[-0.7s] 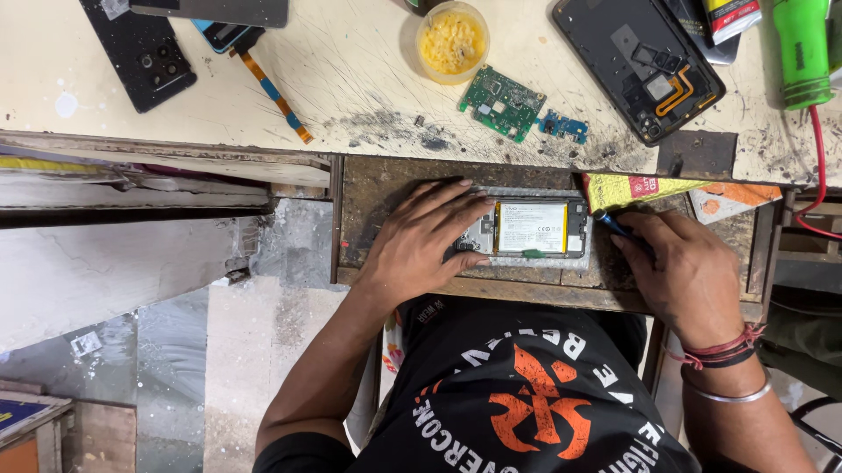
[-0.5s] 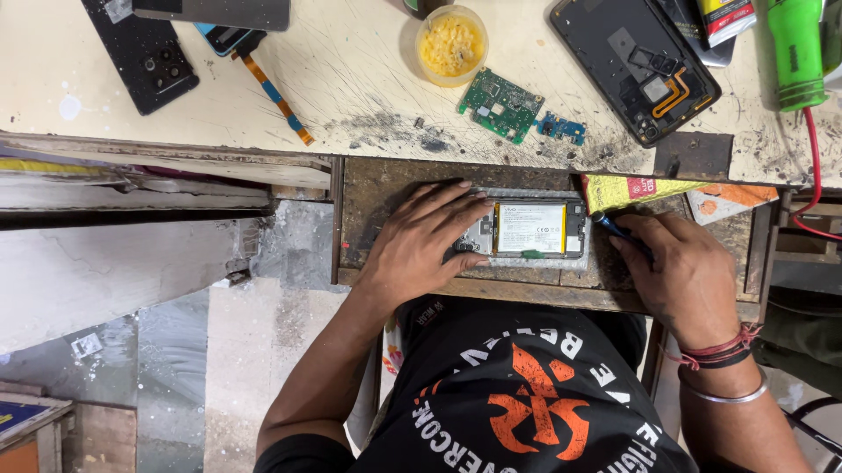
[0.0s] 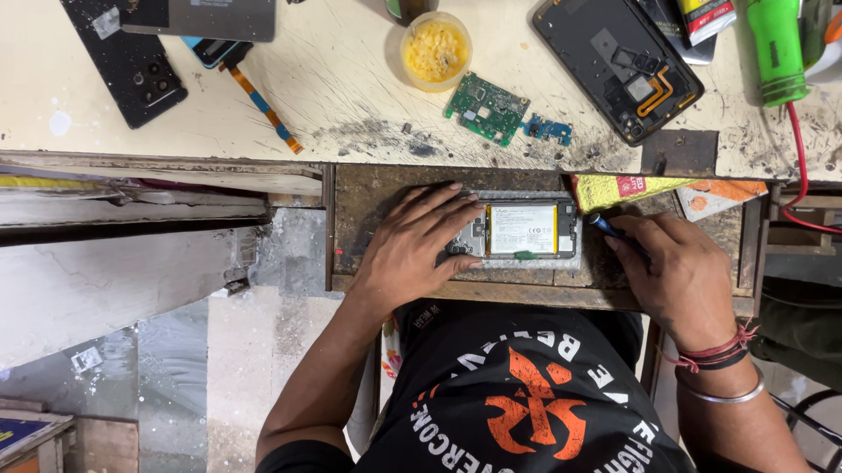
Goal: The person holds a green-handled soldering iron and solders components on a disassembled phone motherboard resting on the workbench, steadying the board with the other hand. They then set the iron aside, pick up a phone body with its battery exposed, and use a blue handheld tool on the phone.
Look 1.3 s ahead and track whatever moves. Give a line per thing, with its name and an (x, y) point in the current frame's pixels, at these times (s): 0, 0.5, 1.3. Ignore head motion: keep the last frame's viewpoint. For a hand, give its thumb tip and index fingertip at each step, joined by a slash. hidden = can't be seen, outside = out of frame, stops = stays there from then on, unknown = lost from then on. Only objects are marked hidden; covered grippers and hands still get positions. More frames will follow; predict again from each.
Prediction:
blue handheld screwdriver: (614, 231) (742, 196) (743, 84)
right hand: (614, 241)/(619, 225) (714, 201)/(775, 175) (726, 91)/(793, 73)

